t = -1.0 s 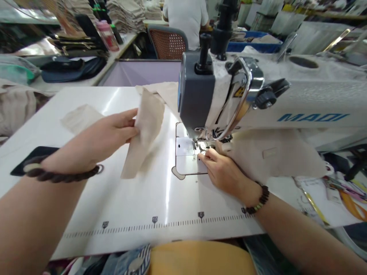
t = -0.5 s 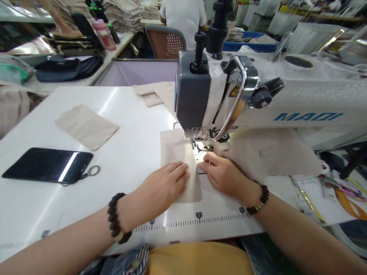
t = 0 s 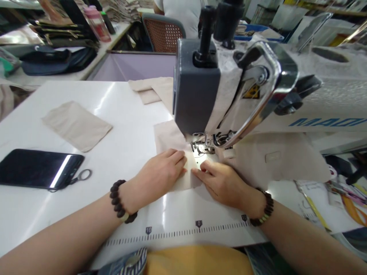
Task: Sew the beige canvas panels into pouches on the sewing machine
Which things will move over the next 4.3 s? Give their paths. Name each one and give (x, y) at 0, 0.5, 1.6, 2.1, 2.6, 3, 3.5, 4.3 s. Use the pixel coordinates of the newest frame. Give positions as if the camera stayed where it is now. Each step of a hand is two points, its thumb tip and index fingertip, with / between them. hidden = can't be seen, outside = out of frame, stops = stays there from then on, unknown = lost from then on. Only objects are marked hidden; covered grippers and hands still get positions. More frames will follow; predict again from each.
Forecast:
beige canvas panel: (175, 153) (180, 145) (180, 141) (178, 135) (173, 123) (172, 124) (151, 165) (156, 154)
left hand: (187, 169)/(185, 163) (188, 162)/(188, 154) (190, 157)/(186, 156) (188, 167)/(191, 170) (191, 155)/(192, 156) (189, 155)/(191, 154) (193, 183)/(188, 176) unknown
right hand: (200, 176)/(194, 175) (203, 172)/(196, 172) (205, 169)/(197, 170) (204, 171)/(196, 171) (205, 168)/(196, 165) stops

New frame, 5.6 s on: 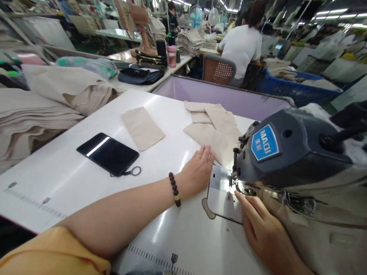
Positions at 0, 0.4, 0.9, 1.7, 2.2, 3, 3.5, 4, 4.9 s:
beige canvas panel: (337, 237) (337, 237) (332, 229) (331, 232) (326, 227) outside (209, 259) (209, 218) (202, 212)
left hand: (208, 169)/(214, 156) (211, 171)/(218, 163) (220, 179)/(219, 175) (221, 210)/(229, 201) (223, 219)/(234, 214) unknown
right hand: (245, 211)/(233, 192) (282, 244)/(277, 238) (321, 258)/(320, 269) outside outside outside outside outside/(265, 222) (243, 236)/(234, 226)

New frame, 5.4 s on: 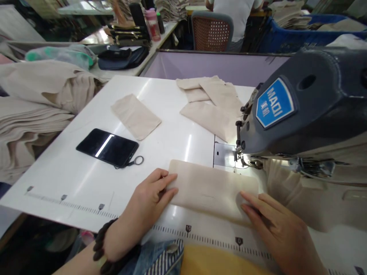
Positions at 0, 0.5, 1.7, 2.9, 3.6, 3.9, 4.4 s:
beige canvas panel: (211, 191) (212, 190) (205, 187) (206, 190) (206, 187) (208, 187) (204, 188)
left hand: (174, 185)/(178, 177) (173, 185)/(179, 176) (175, 184)/(175, 173) (178, 183)/(183, 179) (207, 195)/(203, 175) (209, 202)/(206, 171) (188, 199)/(191, 177)
right hand: (249, 206)/(240, 196) (248, 208)/(241, 196) (247, 199)/(238, 194) (245, 202)/(224, 188) (211, 206)/(212, 180) stops

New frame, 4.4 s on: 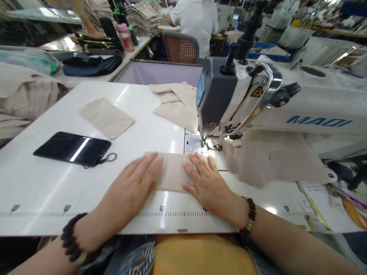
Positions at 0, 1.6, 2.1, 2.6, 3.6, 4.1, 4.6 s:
beige canvas panel: (175, 172) (192, 147) (191, 141) (189, 131) (170, 138) (168, 157) (170, 146)
left hand: (159, 182)/(162, 163) (195, 155)/(200, 144) (198, 163)/(202, 164) (200, 154)/(201, 154) (201, 163)/(195, 156) (197, 171)/(198, 176) unknown
right hand: (183, 185)/(183, 166) (212, 164)/(204, 160) (213, 167)/(204, 163) (212, 160)/(203, 152) (213, 160)/(203, 155) (213, 169)/(209, 174) (212, 162)/(205, 162)

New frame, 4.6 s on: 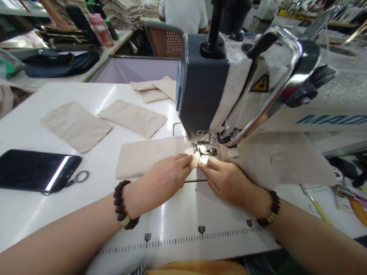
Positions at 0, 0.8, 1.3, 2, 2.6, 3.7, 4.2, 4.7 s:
beige canvas panel: (155, 157) (153, 144) (138, 131) (180, 155) (179, 142) (178, 138) (175, 128) (173, 126)
right hand: (206, 172)/(199, 172) (207, 168)/(198, 166) (206, 170)/(197, 165) (208, 176)/(201, 176) (206, 170)/(195, 160) (207, 175)/(198, 173) (206, 168)/(196, 155) (206, 168)/(196, 157)

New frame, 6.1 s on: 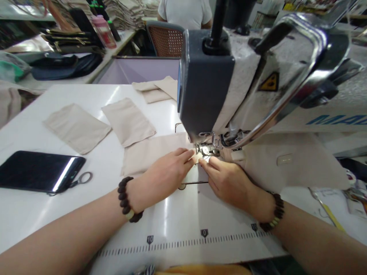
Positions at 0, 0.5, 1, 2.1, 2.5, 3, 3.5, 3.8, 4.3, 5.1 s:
beige canvas panel: (158, 153) (157, 142) (152, 139) (153, 111) stops
beige canvas panel: (288, 160) (288, 160) (288, 160) (287, 163) (291, 165) (294, 172) (296, 175) outside (195, 247) (174, 191)
left hand: (190, 168)/(197, 165) (189, 155)/(196, 151) (176, 153)/(181, 151) (186, 178)/(191, 170) (188, 194)/(193, 180) (192, 199)/(197, 185) (199, 209)/(209, 199) (244, 249)/(282, 245) (147, 211)/(170, 213) (135, 196)/(139, 203)
right hand: (209, 171)/(198, 163) (209, 171)/(199, 158) (211, 170)/(197, 158) (268, 183)/(265, 186) (271, 183)/(265, 190) (300, 191)/(320, 211) (343, 199)/(361, 219) outside outside/(222, 242) (214, 194)/(212, 188)

